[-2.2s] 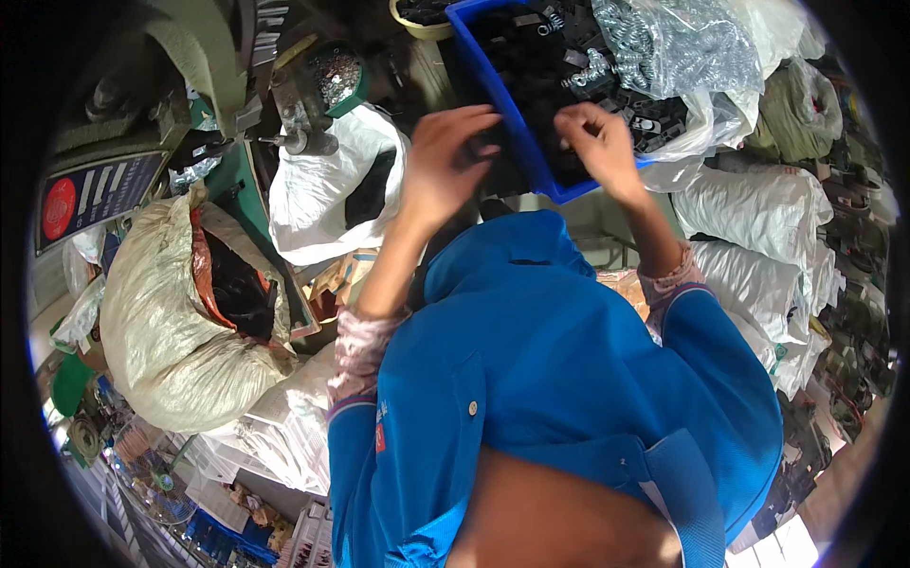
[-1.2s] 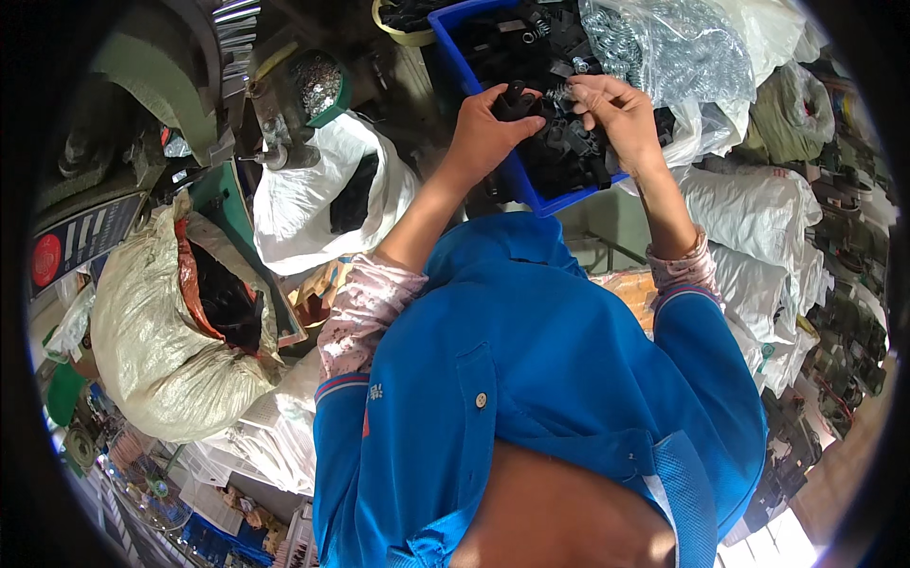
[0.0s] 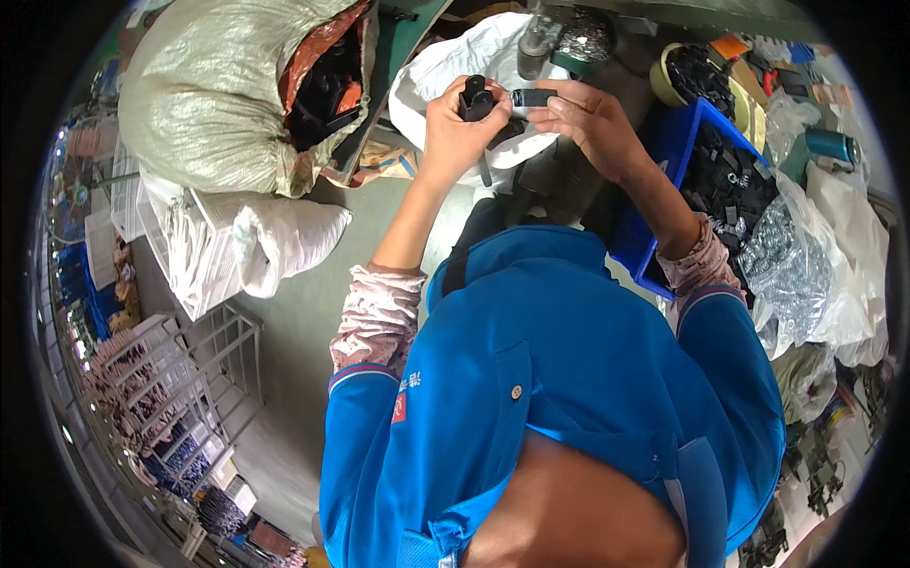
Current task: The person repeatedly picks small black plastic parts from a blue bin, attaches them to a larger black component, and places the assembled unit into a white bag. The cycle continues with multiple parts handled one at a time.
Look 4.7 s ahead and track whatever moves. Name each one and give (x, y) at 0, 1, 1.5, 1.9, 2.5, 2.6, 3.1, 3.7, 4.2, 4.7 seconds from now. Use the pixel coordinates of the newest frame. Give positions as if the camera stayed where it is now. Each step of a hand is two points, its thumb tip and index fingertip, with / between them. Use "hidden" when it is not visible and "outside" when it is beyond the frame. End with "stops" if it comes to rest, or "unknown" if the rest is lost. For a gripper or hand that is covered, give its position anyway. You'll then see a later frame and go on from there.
curved black forked bracket: (475, 104) (516, 127) (528, 128) (537, 115) (541, 105) (543, 104) (530, 96) (528, 72) (518, 46) (526, 31)
small black plastic cap: (537, 98) (552, 81) (548, 96) (553, 102) hidden hidden hidden hidden hidden hidden
small metal coil spring: (516, 98) (538, 97) hidden hidden hidden hidden hidden hidden hidden hidden
black plastic lever arm: hidden hidden hidden hidden hidden (716, 62) (723, 73) (589, 69) (574, 56) (576, 51)
left hand: (507, 105)/(501, 100) (535, 126)/(539, 105) (542, 129)/(543, 112) (549, 128)/(531, 113) (554, 122)/(529, 119) (550, 119)/(524, 119) (536, 116)/(511, 118) (525, 90)/(499, 84) (508, 63)/(488, 56) (515, 42)/(525, 17)
right hand: (551, 102)/(534, 86) (571, 73)/(556, 68) (560, 87)/(552, 80) (569, 99)/(563, 91) (679, 68)/(676, 59) (709, 54)/(712, 53) (740, 72)/(736, 67) (588, 77)/(583, 59) (560, 63)/(557, 42) (563, 55)/(564, 35)

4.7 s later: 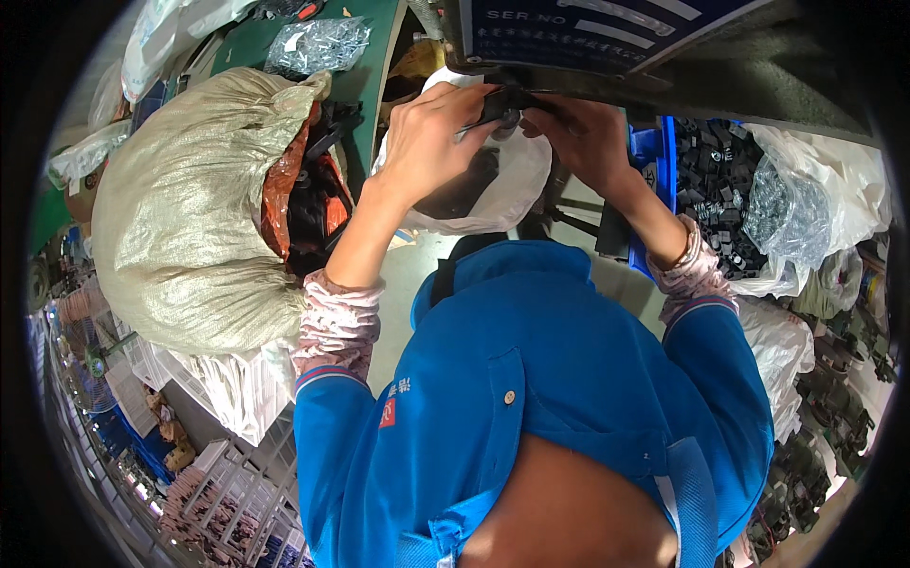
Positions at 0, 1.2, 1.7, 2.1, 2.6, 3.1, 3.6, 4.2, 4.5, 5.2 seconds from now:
curved black forked bracket: (493, 106) (489, 104) (486, 103) (484, 105) (327, 121) hidden hidden hidden hidden hidden
curved black forked bracket: hidden hidden hidden hidden hidden hidden (343, 149) (632, 180) (635, 162) (645, 144)
small black plastic cap: hidden hidden hidden hidden hidden hidden hidden hidden (659, 191) (665, 170)
black plastic lever arm: (546, 106) (543, 87) (530, 93) (522, 90) hidden hidden hidden hidden hidden hidden
left hand: (487, 121)/(487, 91) (479, 121)/(465, 101) (476, 125)/(463, 105) (482, 128)/(468, 112) (326, 151)/(324, 131) (341, 151)/(337, 135) (363, 153)/(345, 144) (658, 206)/(654, 177) (662, 187)/(661, 171) (673, 166)/(668, 150)
right hand: (536, 116)/(528, 93) (534, 91)/(522, 86) (535, 71)/(525, 55) (537, 76)/(534, 61) (542, 81)/(538, 80) (493, 91)/(490, 92) (682, 162)/(682, 147) (687, 185)/(684, 172) (706, 134)/(707, 126) (712, 140)/(711, 128)

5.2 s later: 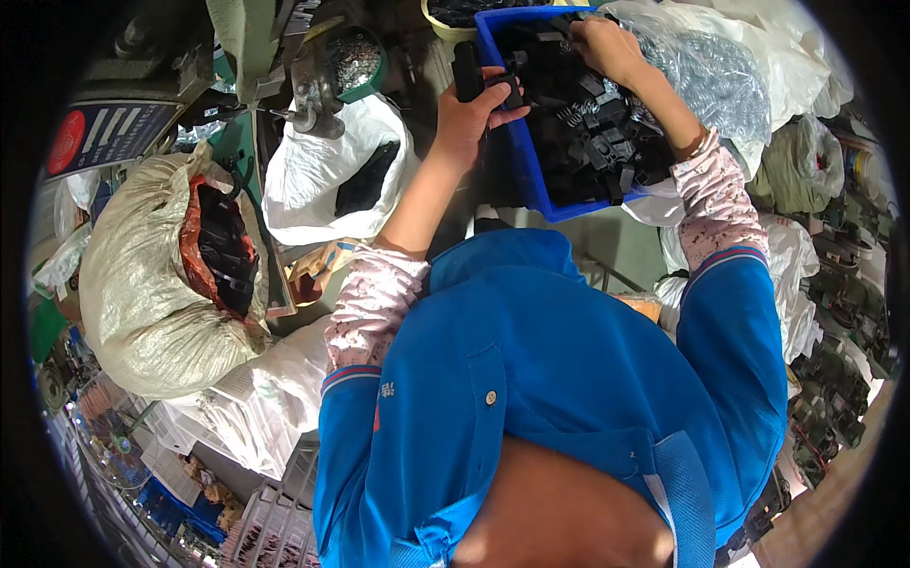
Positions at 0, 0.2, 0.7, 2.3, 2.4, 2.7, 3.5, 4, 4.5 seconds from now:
curved black forked bracket: (468, 77) (464, 74) (509, 62) (500, 101) (496, 105) (402, 128) (323, 203) (359, 216) (387, 198)
small black plastic cap: (503, 92) (498, 89) (534, 81) (529, 114) (526, 117) (451, 121) (360, 173) (379, 129) (383, 148)
small metal coil spring: hidden (563, 43) (588, 72) hidden hidden hidden hidden (368, 141) hidden
left hand: (505, 84)/(503, 71) (501, 83)/(499, 70) (541, 82)/(541, 68) (536, 127)/(528, 98) (531, 126)/(521, 97) (446, 124)/(431, 105) (348, 192)/(346, 190) (337, 199)/(355, 185) (382, 199)/(380, 172)
right hand: (580, 44)/(575, 32) (569, 46)/(565, 33) (598, 64)/(588, 64) (548, 113)/(534, 99) (543, 111)/(529, 94) (475, 124)/(463, 109) (375, 166)/(362, 159) (390, 115)/(378, 115) (384, 132)/(373, 128)

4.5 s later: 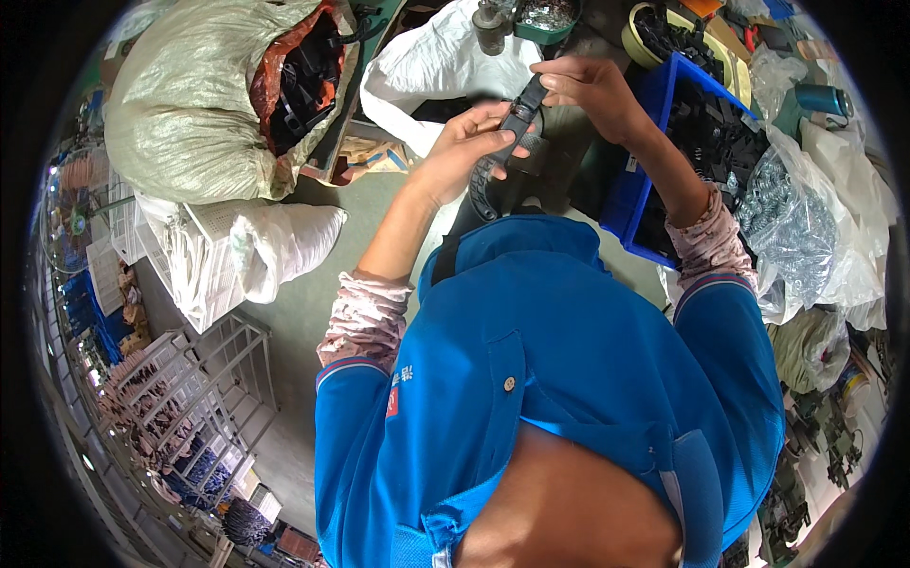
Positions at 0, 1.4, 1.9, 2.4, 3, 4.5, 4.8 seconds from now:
curved black forked bracket: (509, 133) (526, 97) (520, 54) (488, 45) (472, 20) (470, 9) (463, 4)
black plastic lever arm: hidden (666, 17) (611, 39) (540, 36) (522, 26) (510, 9) (510, 3)
left hand: (508, 131)/(517, 109) (523, 107)/(504, 112) (520, 76)/(501, 73) (482, 66)/(461, 62) (462, 41)/(479, 4) (459, 29)/(451, 13) (458, 26)/(453, 11)
right hand: (547, 80)/(534, 70) (662, 9)/(670, 1) (636, 34)/(619, 23) (547, 46)/(543, 27) (515, 37)/(511, 16) (547, 25)/(548, 7) (553, 31)/(554, 11)

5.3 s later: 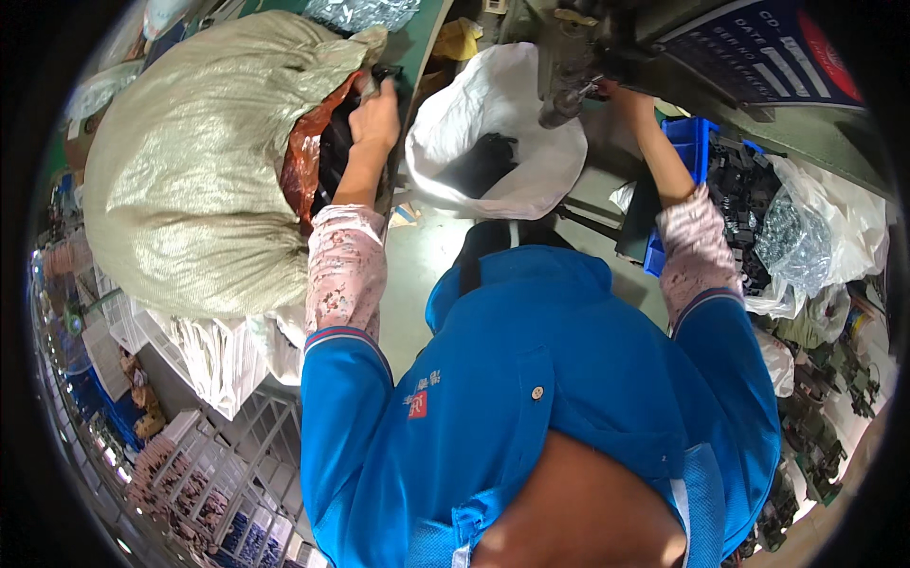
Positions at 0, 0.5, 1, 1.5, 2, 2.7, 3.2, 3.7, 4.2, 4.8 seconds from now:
curved black forked bracket: hidden (358, 99) (515, 194) (683, 183) (669, 175) (661, 169) (619, 160) (526, 169) (529, 161) (595, 197)
small black plastic cap: hidden hidden hidden (709, 209) (695, 208) (686, 198) (647, 200) (574, 183) (586, 167) (632, 142)
small metal coil spring: hidden hidden hidden hidden hidden (705, 210) (652, 205) hidden hidden (617, 156)
left hand: (396, 106)/(389, 78) (332, 110)/(328, 110) (540, 235)/(529, 213) (700, 213)/(696, 192) (682, 195)/(685, 190) (678, 188)/(683, 181) (642, 179)/(640, 171) (563, 185)/(560, 173) (562, 175)/(554, 163) (598, 199)/(598, 179)
right hand: (601, 74)/(600, 63) (596, 90)/(588, 91) (622, 151)/(622, 136) (709, 223)/(721, 212) (716, 200)/(714, 187) (710, 221)/(713, 213) (652, 220)/(652, 173) (589, 190)/(575, 167) (605, 169)/(591, 151) (654, 136)/(637, 128)

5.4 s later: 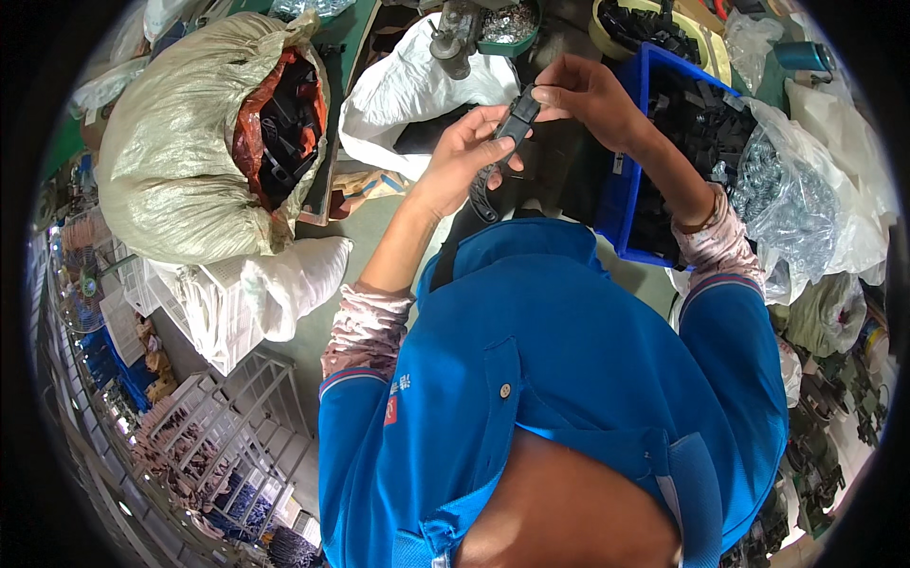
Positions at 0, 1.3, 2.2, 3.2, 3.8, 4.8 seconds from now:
curved black forked bracket: (508, 136) (491, 89) (441, 77) (433, 38) (435, 37) hidden
black plastic lever arm: hidden (623, 9) (493, 62) (492, 35) (476, 34) hidden
left hand: (511, 139)/(517, 114) (496, 112)/(479, 118) (441, 99)/(417, 101) (428, 57)/(424, 37) (416, 59)/(413, 44) (312, 174)/(317, 157)
right hand: (539, 93)/(536, 89) (647, 3)/outside (488, 74)/(479, 53) (488, 46)/(487, 28) (534, 38)/(528, 26) (527, 19)/(525, 8)

